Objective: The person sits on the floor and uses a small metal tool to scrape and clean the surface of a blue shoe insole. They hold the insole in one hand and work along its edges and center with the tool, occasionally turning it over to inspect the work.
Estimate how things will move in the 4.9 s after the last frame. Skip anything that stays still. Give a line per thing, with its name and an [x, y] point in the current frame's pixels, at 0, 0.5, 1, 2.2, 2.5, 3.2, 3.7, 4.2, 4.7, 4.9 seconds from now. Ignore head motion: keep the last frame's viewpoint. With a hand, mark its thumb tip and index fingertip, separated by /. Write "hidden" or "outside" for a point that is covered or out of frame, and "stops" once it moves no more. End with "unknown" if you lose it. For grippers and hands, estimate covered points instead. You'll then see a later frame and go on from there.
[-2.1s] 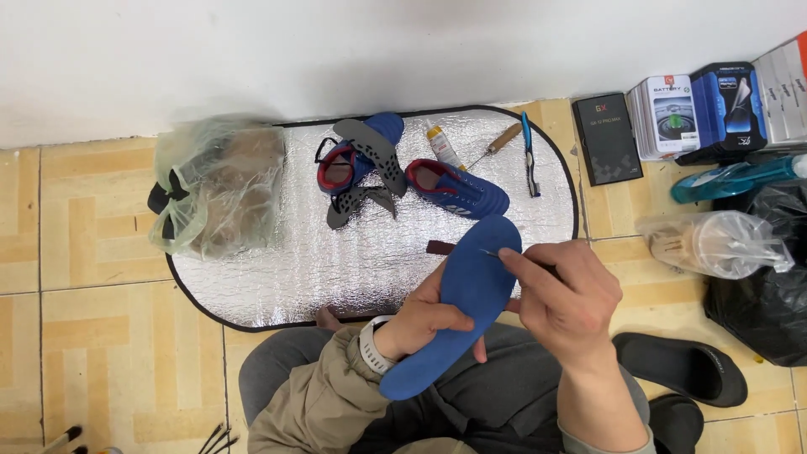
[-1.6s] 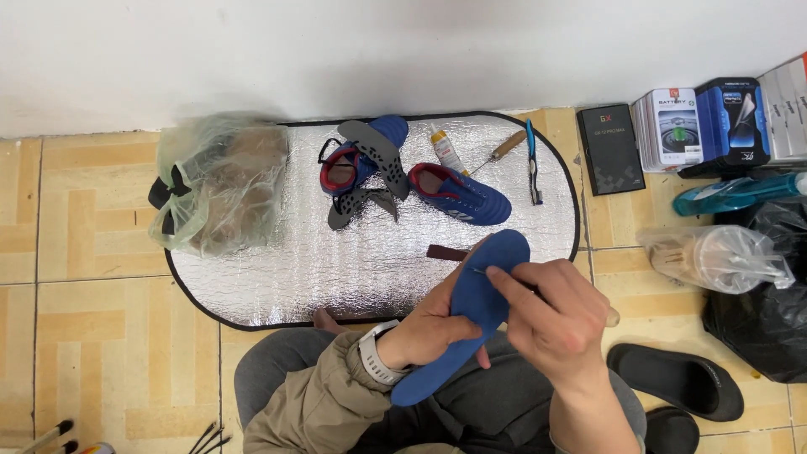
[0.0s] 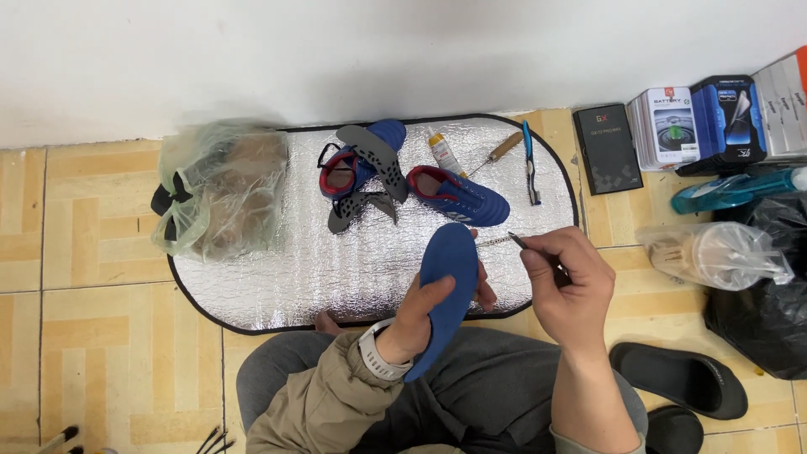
blue shoe insole: [445, 294] [456, 282] [454, 286] [457, 292] [456, 291] [436, 296] [442, 302] [439, 307] stops
wooden-handled metal scraping tool: [552, 262] [505, 279] [500, 289] [507, 290] [506, 292] [496, 289] [536, 270] [535, 262] stops
left hand: [446, 278]/[476, 229] [474, 312]/[475, 229] [475, 303]/[472, 234] [472, 311]/[479, 244] [472, 311]/[480, 243] [381, 269]/[466, 226] [401, 247]/[471, 228] [400, 249]/[472, 231] [405, 250]/[471, 233] [409, 248]/[476, 236]
right hand: [525, 243]/[520, 241] [482, 258]/[471, 255] [479, 267]/[459, 271] [483, 266]/[465, 274] [489, 269]/[465, 275] [479, 272]/[447, 277] [517, 276]/[486, 273] [522, 270]/[493, 261] [520, 263]/[493, 251] [518, 274]/[488, 266]

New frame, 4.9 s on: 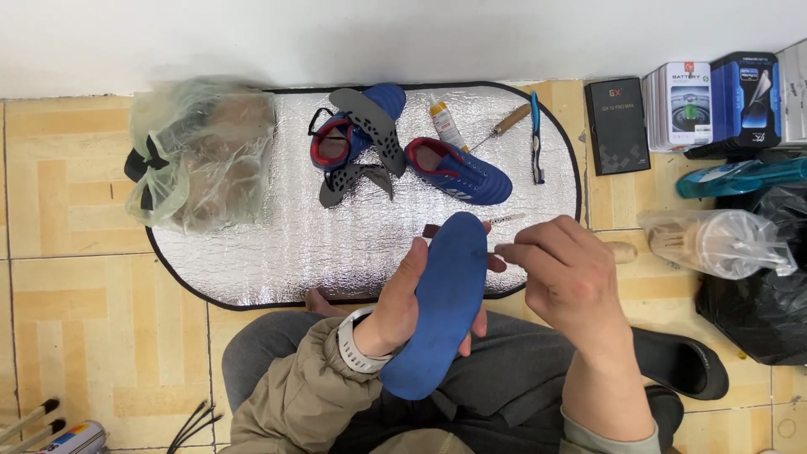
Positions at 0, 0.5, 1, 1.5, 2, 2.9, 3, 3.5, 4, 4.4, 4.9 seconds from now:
wooden-handled metal scraping tool: [552, 252] [551, 254] [559, 259] [561, 260] [542, 279] [549, 263] [550, 266] [545, 268] [534, 270] [538, 260] [511, 287]
left hand: [412, 235]/[484, 222] [413, 230]/[503, 242] [429, 248]/[491, 229] [420, 242]/[490, 225] [420, 244]/[489, 229] [424, 230]/[507, 267] [422, 235]/[508, 264] [421, 234]/[504, 266] [412, 233]/[503, 256] [407, 238]/[494, 232] [401, 258]/[470, 207]
right hand: [529, 266]/[498, 257] [535, 237]/[497, 263] [549, 239]/[512, 261] [542, 249]/[505, 271] [523, 264]/[489, 289] [534, 247]/[490, 262] [527, 250]/[490, 275] [528, 259]/[486, 273] [519, 261]/[479, 267] [526, 237]/[490, 248] [497, 273]/[456, 273]

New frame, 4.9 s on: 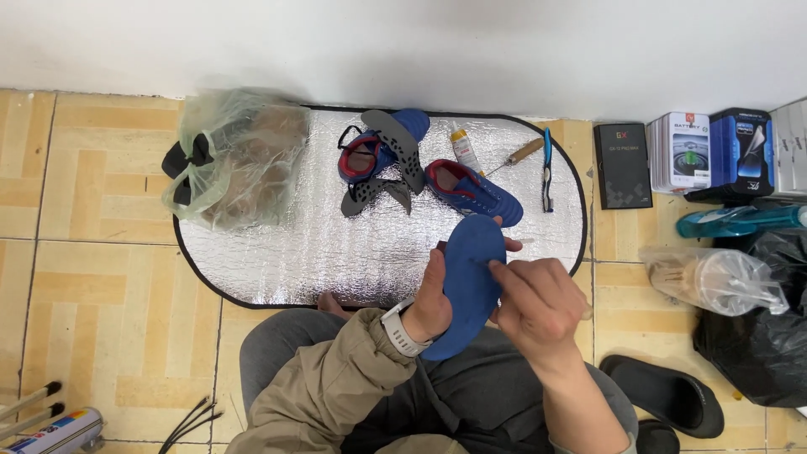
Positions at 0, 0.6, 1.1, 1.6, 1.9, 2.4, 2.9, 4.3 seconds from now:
blue shoe insole: [468, 288] [468, 286] [470, 286] [472, 287] [472, 285] [471, 287] [479, 292] [489, 304]
wooden-handled metal scraping tool: [533, 284] [532, 282] [535, 283] [545, 280] [547, 277] [548, 275] [554, 270] [552, 248]
left hand: [430, 253]/[494, 214] [423, 261]/[498, 216] [426, 257]/[498, 219] [429, 263]/[498, 216] [430, 264]/[500, 217] [426, 259]/[499, 217] [445, 258]/[508, 233] [465, 238]/[531, 290]
right hand: [520, 272]/[483, 268] [529, 273]/[493, 265] [509, 288]/[500, 266] [530, 269]/[498, 266] [532, 266]/[499, 263] [532, 267]/[496, 270] [537, 257]/[503, 263] [572, 219]/[572, 211]

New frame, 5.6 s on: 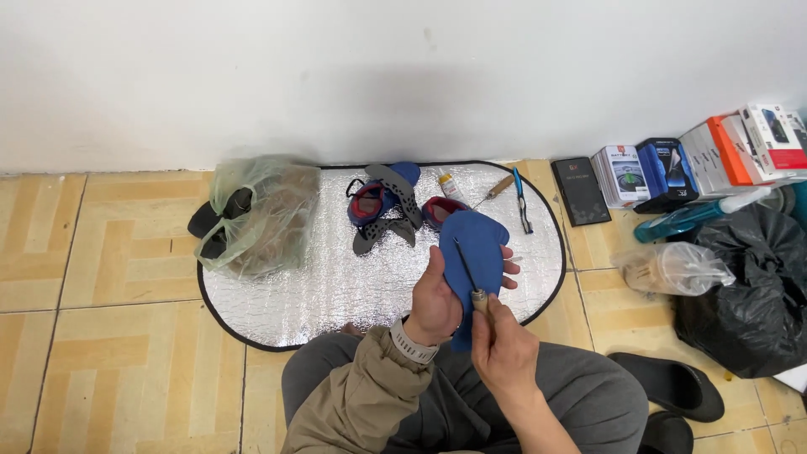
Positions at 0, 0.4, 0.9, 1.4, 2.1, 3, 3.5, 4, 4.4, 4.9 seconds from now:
blue shoe insole: [472, 274] [463, 270] [458, 266] [454, 272] [461, 280] [470, 277] [456, 277] [463, 277] [454, 273] [450, 278]
wooden-handled metal scraping tool: [477, 294] [468, 294] [466, 285] [459, 302] [460, 295] [458, 279] [452, 297] [457, 280] [449, 283] [457, 284]
left hand: [429, 246]/[493, 237] [421, 241]/[483, 228] [417, 242]/[474, 226] [418, 245]/[447, 207] [427, 252]/[456, 217] [440, 257]/[473, 228] [425, 248]/[452, 215] [435, 258]/[463, 224] [422, 251]/[450, 212] [417, 251]/[462, 230]
right hand: [480, 314]/[491, 297] [473, 310]/[479, 295] [470, 302]/[479, 287] [462, 320]/[471, 308] [462, 313]/[471, 298] [455, 306]/[465, 288] [456, 315]/[463, 299] [457, 313]/[465, 296] [452, 301]/[462, 286] [458, 301]/[469, 288]

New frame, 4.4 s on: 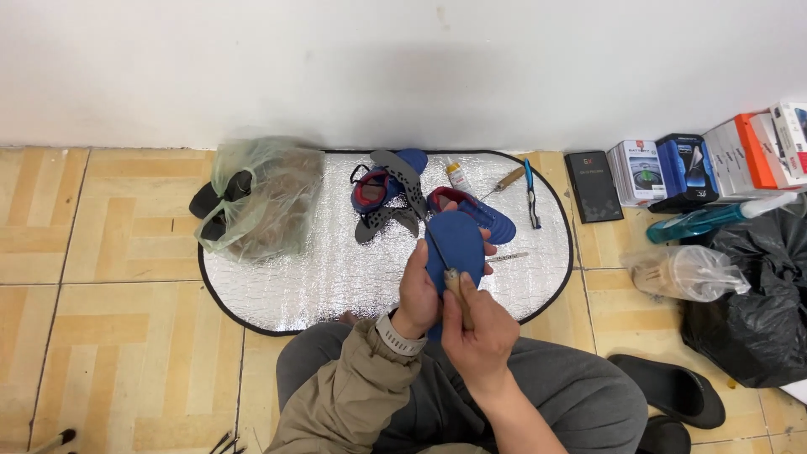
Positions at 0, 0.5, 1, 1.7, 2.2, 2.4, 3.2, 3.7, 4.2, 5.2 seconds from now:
wooden-handled metal scraping tool: [450, 274] [458, 275] [450, 279] [450, 291] [459, 266] [448, 287] [454, 264] [451, 289] [453, 275] [456, 274]
left hand: [423, 240]/[452, 200] [418, 240]/[465, 219] [417, 238]/[450, 204] [413, 240]/[450, 208] [422, 237]/[490, 227] [418, 241]/[454, 210] [430, 242]/[464, 208] [422, 244]/[452, 212] stops
right hand: [453, 292]/[463, 277] [459, 292]/[471, 279] [452, 299]/[463, 281] [453, 313]/[463, 296] [451, 307]/[464, 291] [449, 307]/[462, 294] [447, 302]/[459, 284] [452, 308]/[460, 291] [454, 295]/[465, 277] [455, 295]/[470, 279]

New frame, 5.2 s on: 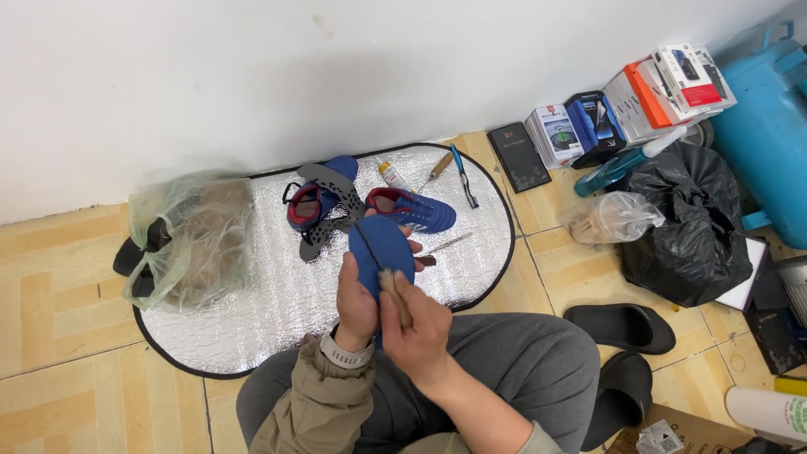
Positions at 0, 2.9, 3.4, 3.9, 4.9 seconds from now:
blue shoe insole: [382, 265] [389, 282] [387, 280] [395, 273] [383, 268]
wooden-handled metal scraping tool: [385, 275] [407, 254] [403, 275] [412, 257] [385, 286]
left hand: [348, 254]/[374, 211] [370, 263]/[394, 225] [360, 262]/[398, 231] [357, 271]/[391, 253] [351, 250]/[382, 212]
right hand: [388, 296]/[398, 276] [404, 282]/[410, 271] [404, 285]/[410, 274] [407, 278]/[415, 266] [389, 303]/[395, 286]

